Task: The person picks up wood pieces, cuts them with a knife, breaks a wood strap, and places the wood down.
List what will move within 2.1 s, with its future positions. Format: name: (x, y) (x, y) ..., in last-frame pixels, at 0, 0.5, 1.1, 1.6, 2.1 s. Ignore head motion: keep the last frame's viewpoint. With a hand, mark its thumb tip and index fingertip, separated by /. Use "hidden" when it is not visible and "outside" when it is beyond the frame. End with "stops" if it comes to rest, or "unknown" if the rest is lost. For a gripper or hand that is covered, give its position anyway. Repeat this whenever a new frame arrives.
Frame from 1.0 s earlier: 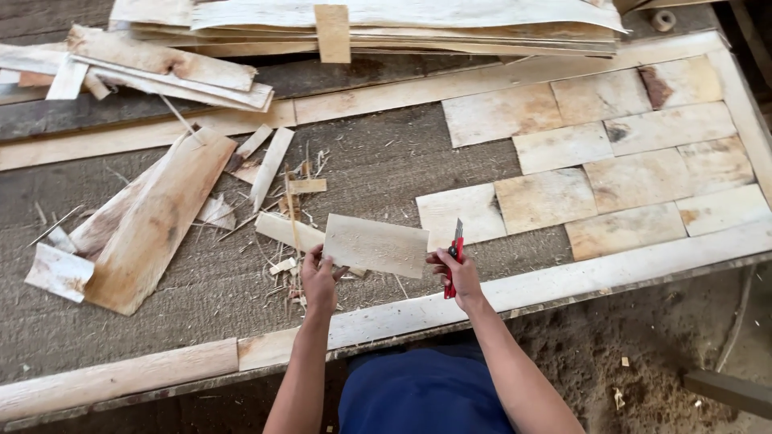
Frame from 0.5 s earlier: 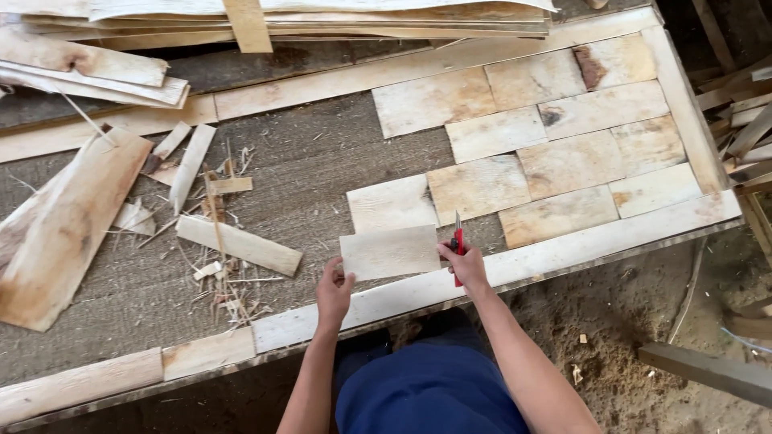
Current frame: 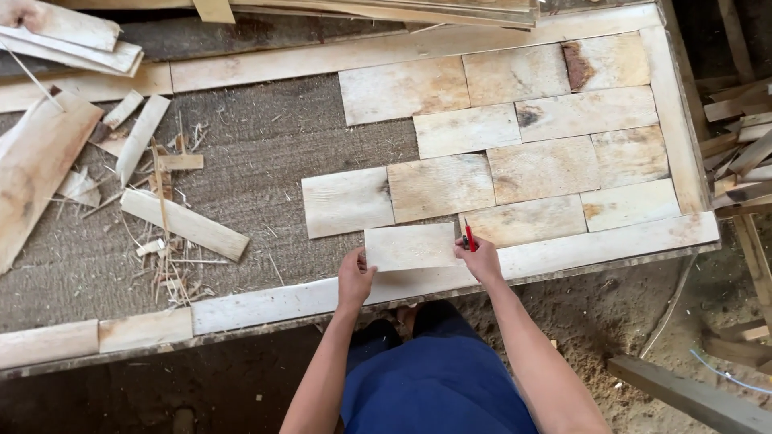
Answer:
left hand: (375, 268)/(363, 249) (364, 252)/(364, 251) (371, 246)/(372, 246) (380, 246)/(376, 246) (380, 255)/(375, 246)
right hand: (454, 251)/(455, 243) (457, 243)/(457, 234) (463, 237)/(466, 234) stops

